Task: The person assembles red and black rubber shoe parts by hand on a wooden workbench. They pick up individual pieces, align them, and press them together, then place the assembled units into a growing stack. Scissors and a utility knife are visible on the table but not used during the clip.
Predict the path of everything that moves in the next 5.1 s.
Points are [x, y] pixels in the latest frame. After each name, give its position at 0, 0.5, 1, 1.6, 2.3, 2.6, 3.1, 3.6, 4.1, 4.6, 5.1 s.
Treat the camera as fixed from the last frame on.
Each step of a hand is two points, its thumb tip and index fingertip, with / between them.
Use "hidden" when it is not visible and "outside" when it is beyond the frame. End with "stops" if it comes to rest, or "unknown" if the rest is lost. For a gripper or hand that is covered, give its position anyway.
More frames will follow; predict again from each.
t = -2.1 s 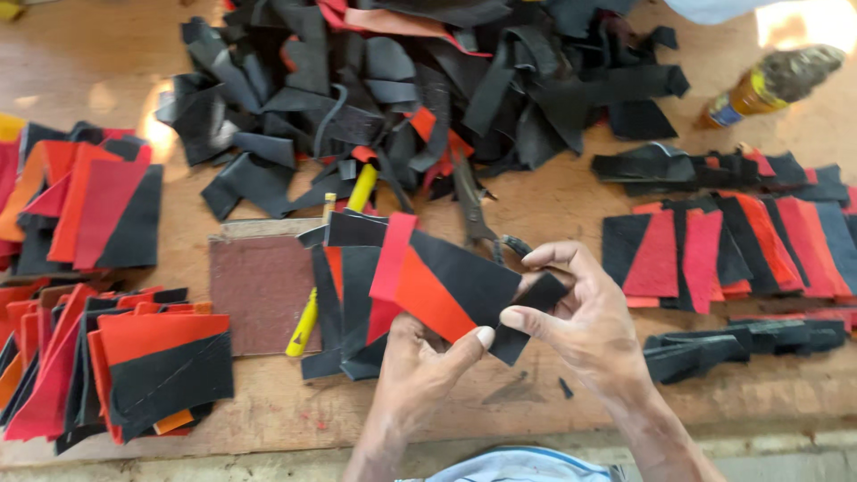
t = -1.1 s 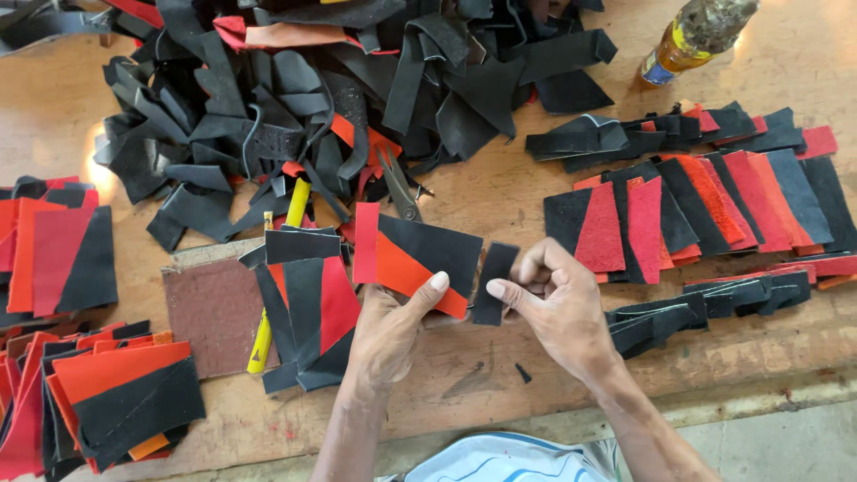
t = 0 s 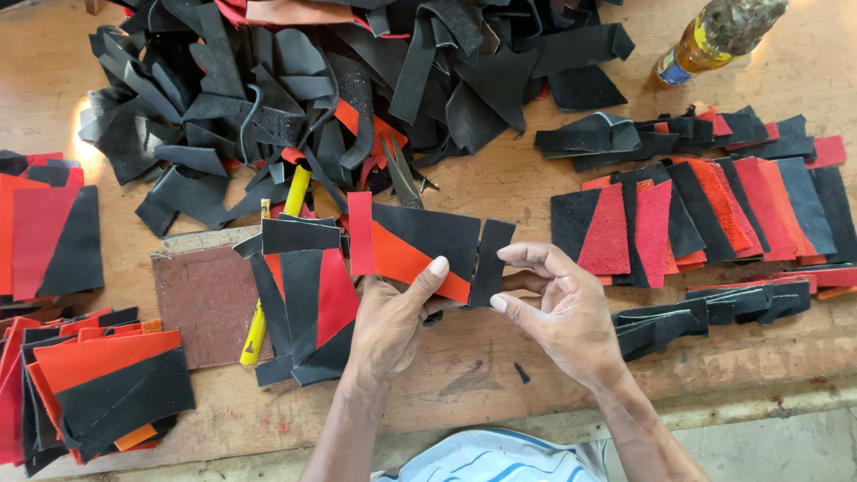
orange and black rubber panel with red end strip: [412, 249] [414, 248] [414, 249] [416, 242] [433, 198] [432, 199] [427, 212] [439, 231] [445, 249] [441, 249] [429, 244]
wide black rubber strip: [490, 262] [489, 262] [488, 263] [491, 261] [491, 247] [490, 250] [486, 254] [504, 264] [513, 276] [512, 274] [504, 257]
left hand: [438, 265]/[438, 259] [437, 264]/[435, 259] [437, 265]/[437, 264] [442, 257]/[435, 249] [448, 226]/[454, 217] [449, 228]/[454, 227] [441, 239]/[452, 229] [465, 260]/[463, 259] [468, 278]/[468, 281] [470, 280]/[466, 286] [459, 268]/[462, 271]
right hand: [496, 303]/[501, 255] [495, 306]/[498, 254] [496, 307]/[498, 256] [496, 310]/[503, 254] [491, 304]/[506, 248] [491, 304]/[504, 251] [498, 289]/[501, 254] [500, 256]/[527, 261] [507, 257]/[541, 254] [506, 255]/[542, 244] [509, 272]/[529, 253]

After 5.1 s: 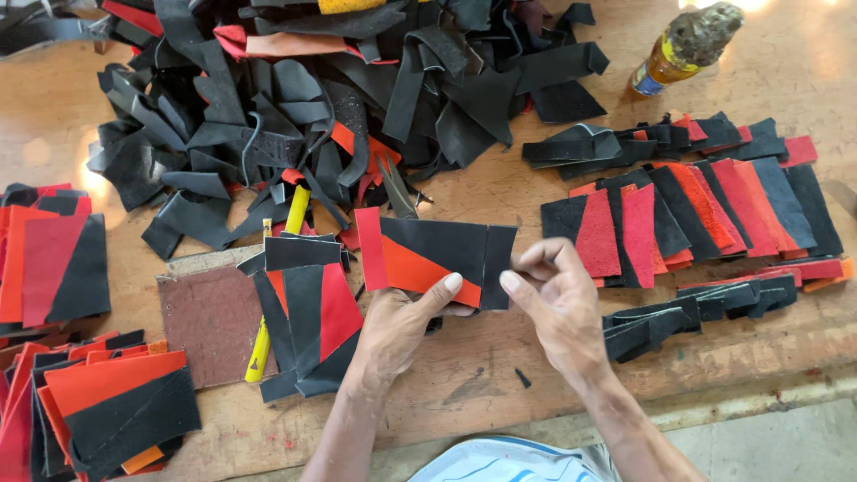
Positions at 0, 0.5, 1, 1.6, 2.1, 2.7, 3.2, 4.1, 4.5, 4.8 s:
orange and black rubber panel with red end strip: [424, 257] [430, 257] [424, 257] [466, 234] [476, 233] [483, 247] [476, 231] [477, 238] [473, 248] [465, 254]
wide black rubber strip: [498, 266] [503, 268] [486, 294] [522, 278] [530, 278] [526, 301] [518, 285] [506, 300] [501, 312] [487, 319]
left hand: [454, 279]/[459, 283] [459, 282]/[460, 284] [458, 290]/[443, 275] [480, 259]/[475, 264] [488, 258]/[482, 273] [479, 259]/[483, 262] [462, 240]/[472, 235] [426, 210]/[496, 215] [431, 227]/[493, 230] [430, 233]/[490, 236]
right hand: [503, 281]/[522, 262] [509, 319]/[508, 283] [496, 350]/[502, 329] [450, 361]/[466, 353] [455, 353]/[471, 352] [456, 365]/[470, 361] [492, 357]/[496, 351] [510, 327]/[511, 307] [514, 333]/[520, 312] [504, 327]/[510, 303]

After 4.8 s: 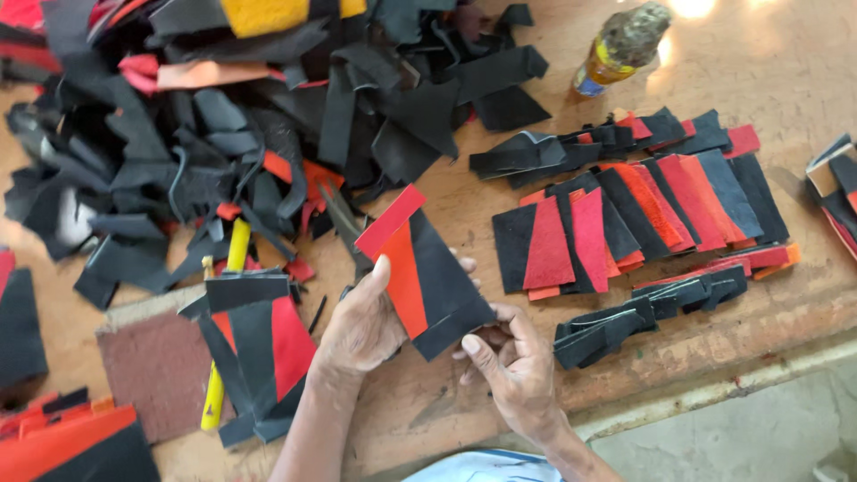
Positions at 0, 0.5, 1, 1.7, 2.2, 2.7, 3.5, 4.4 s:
orange and black rubber panel with red end strip: [422, 268] [423, 267] [432, 267] [423, 264] [415, 261] [385, 254] [384, 260] [390, 256]
wide black rubber strip: [453, 328] [452, 328] [452, 332] [446, 329] [440, 323] [412, 315] [405, 317] [414, 311]
left hand: [379, 253]/[444, 248] [406, 264]/[447, 253] [417, 295]/[441, 250] [415, 300]/[423, 240] [417, 286]/[413, 228] [394, 277]/[343, 218] [563, 239]/[524, 188] [389, 266]/[338, 237]
right hand: [468, 336]/[474, 310] [468, 343]/[474, 312] [467, 351]/[474, 316] [466, 349]/[471, 312] [469, 345]/[473, 307] [478, 379]/[480, 343] [603, 267]/[594, 231] [579, 263]/[587, 225]

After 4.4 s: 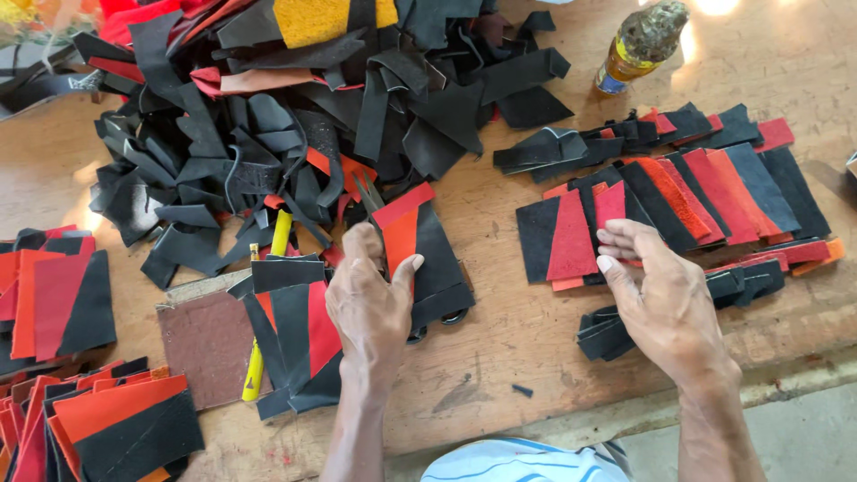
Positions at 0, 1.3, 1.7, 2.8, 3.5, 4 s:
orange and black rubber panel with red end strip: [419, 252] [388, 174] stops
wide black rubber strip: [441, 304] [393, 238] stops
red and black rubber panel: [557, 238] [566, 222] [517, 242] [515, 262] stops
narrow black rubber strip: hidden hidden hidden hidden [505, 148] [493, 163]
left hand: [418, 261]/[371, 232] [588, 229]/[547, 193] [513, 227]/[492, 193] [527, 166]/[531, 136] [512, 147]/[510, 134] [504, 165]/[489, 169]
right hand: [605, 260]/[613, 223] [628, 260]/[624, 217] [579, 278]/[577, 244] [577, 202]/[578, 140] [576, 207]/[563, 153] [574, 205]/[559, 158]

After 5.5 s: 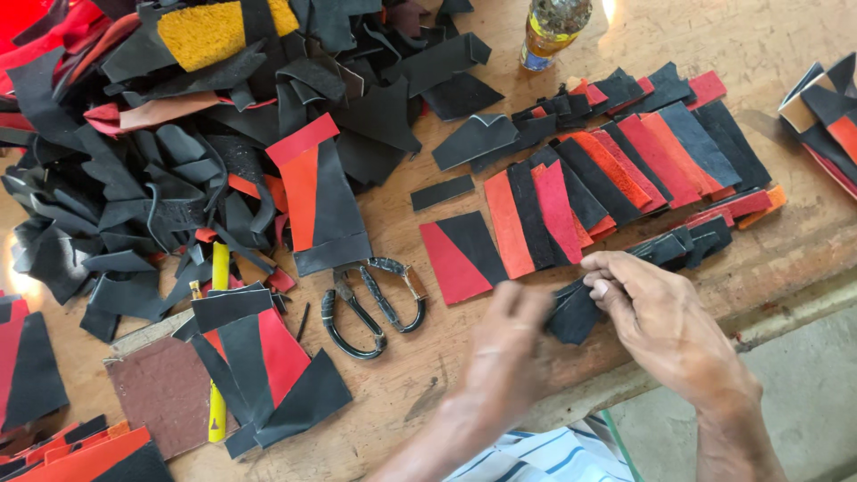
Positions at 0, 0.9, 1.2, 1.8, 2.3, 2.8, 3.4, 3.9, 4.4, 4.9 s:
left hand: [542, 342]/[555, 300] [481, 351]/[470, 312] [494, 373]/[477, 329] [457, 354]/[443, 319] [460, 358]/[451, 327] [458, 350]/[451, 337] [454, 342]/[450, 333] [454, 342]/[448, 333] [442, 349]/[436, 332] [423, 331]/[417, 318]
right hand: [599, 282]/[593, 259] [577, 305]/[585, 276] [500, 345]/[499, 312] [514, 326]/[508, 285] [568, 305]/[561, 259] [489, 418]/[498, 411] [480, 400]/[487, 395] stops

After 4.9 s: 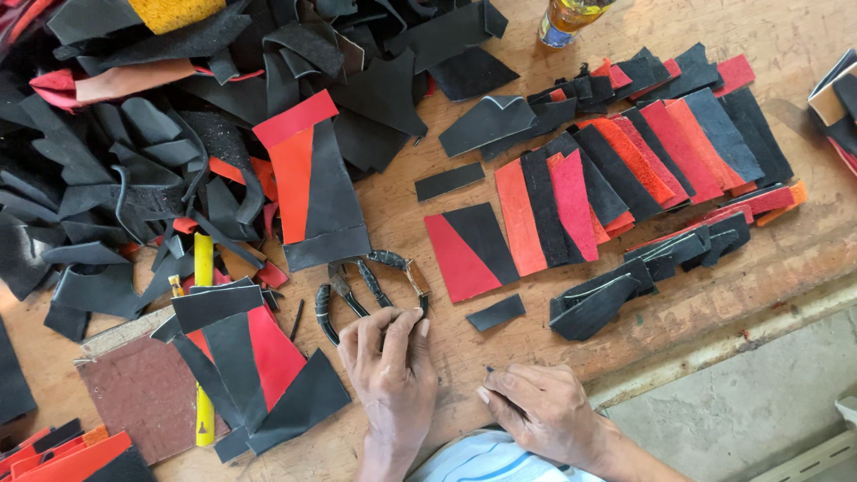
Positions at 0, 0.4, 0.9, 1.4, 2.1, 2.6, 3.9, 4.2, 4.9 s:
left hand: [422, 323]/[417, 311] [420, 326]/[415, 316] [468, 370]/[472, 351] [457, 353]/[463, 335] [462, 348]/[461, 337] [493, 335]/[480, 300] [440, 193]/[436, 157] [437, 193]/[436, 163] [439, 191]/[431, 162]
right hand: [483, 395]/[490, 388] [482, 396]/[489, 388] [485, 397]/[493, 390] [485, 398]/[492, 390] [485, 398]/[491, 389] [611, 279]/[619, 261] [611, 278]/[609, 245] stops

